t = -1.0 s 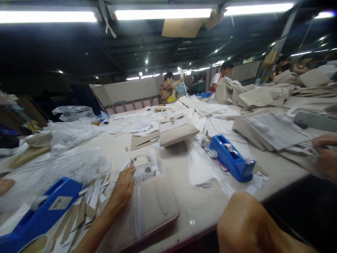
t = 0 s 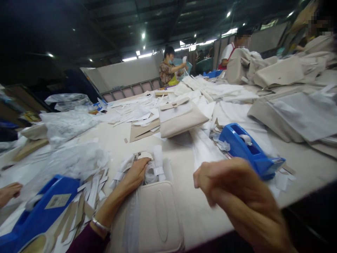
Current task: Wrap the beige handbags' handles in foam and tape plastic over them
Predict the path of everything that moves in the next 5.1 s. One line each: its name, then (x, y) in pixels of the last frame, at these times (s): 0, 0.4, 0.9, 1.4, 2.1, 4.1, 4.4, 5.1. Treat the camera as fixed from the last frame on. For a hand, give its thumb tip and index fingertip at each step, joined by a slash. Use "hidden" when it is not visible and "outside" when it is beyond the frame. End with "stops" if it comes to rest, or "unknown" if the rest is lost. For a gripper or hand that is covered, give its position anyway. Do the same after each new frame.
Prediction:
beige handbag with plastic band: (141, 205) (136, 213) (139, 218) (141, 218) (142, 220) hidden (140, 200) (128, 226)
right hand: (208, 194)/(196, 177) (169, 165)/(167, 155) (169, 166)/(163, 156) (169, 163)/(169, 156) (166, 162)/(166, 164) (282, 149)/(281, 145) (289, 172)/(291, 176) (160, 168)/(162, 172)

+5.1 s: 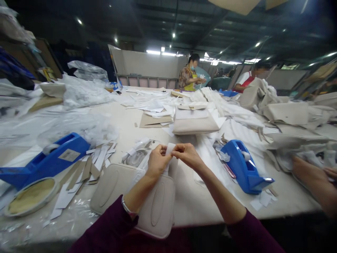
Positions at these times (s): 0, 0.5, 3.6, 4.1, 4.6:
beige handbag with plastic band: (136, 190) (137, 189) (120, 174) (132, 176) (144, 179)
left hand: (174, 154)/(170, 150) (171, 152)/(171, 151) (106, 199)/(121, 172) unknown

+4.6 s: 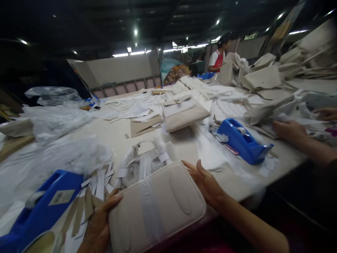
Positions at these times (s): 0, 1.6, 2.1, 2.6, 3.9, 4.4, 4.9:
beige handbag with plastic band: (154, 197) (138, 162) (127, 145) (118, 132) stops
beige handbag with flap: (184, 113) (184, 113) (184, 113) (183, 113) (172, 134) (160, 207) (166, 205)
right hand: (197, 159)/(180, 161) (175, 140)/(166, 142) (173, 143)/(168, 146) (189, 120)/(189, 122) (187, 156)/(180, 131) outside/(143, 249) (188, 171)/(186, 164)

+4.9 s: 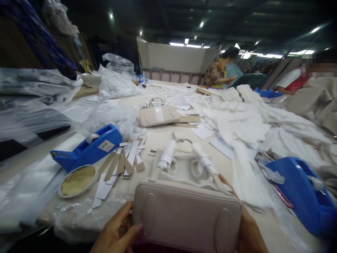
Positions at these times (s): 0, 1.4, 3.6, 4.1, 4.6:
beige handbag with flap: (185, 204) (175, 190) (181, 181) (184, 190) (191, 192)
left hand: (143, 218)/(139, 204) (146, 187)/(150, 188) (166, 177)/(163, 173) (152, 177)/(149, 173) (157, 187)/(157, 170)
right hand: (230, 189)/(223, 178) (170, 196)/(166, 184) (222, 184)/(220, 171) (233, 183)/(217, 174) (223, 194)/(216, 178)

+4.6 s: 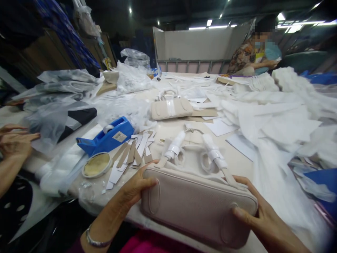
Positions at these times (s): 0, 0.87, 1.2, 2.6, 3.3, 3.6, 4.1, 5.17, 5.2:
beige handbag with flap: (196, 191) (190, 191) (191, 192) (185, 191) (189, 189) (189, 187) (191, 186) (192, 183) (192, 182)
left hand: (157, 181)/(161, 164) (168, 171)/(163, 168) (166, 171)/(164, 162) (175, 186)/(191, 179) (175, 185)/(193, 176) (176, 185)/(193, 175) (185, 162)/(196, 153) (186, 134)/(189, 133) (187, 134)/(191, 132)
right hand: (232, 201)/(227, 181) (219, 192)/(221, 194) (217, 189)/(223, 194) (184, 165)/(178, 160) (208, 161)/(206, 145) (201, 180)/(191, 165) (188, 180)/(182, 177) (189, 183)/(181, 176) (190, 183)/(181, 176)

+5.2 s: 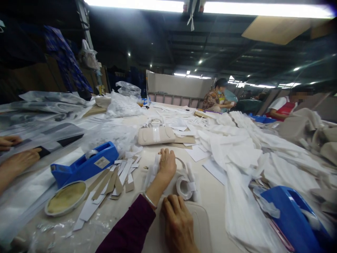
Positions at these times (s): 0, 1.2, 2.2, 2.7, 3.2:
beige handbag with flap: (174, 211) (170, 220) (166, 202) (167, 202) (167, 214)
left hand: (170, 161)/(174, 158) (170, 170)/(178, 169) (174, 167)/(179, 167) stops
right hand: (171, 211)/(163, 204) (169, 207)/(165, 209) (242, 176)/(241, 173) (237, 171)/(242, 172) unknown

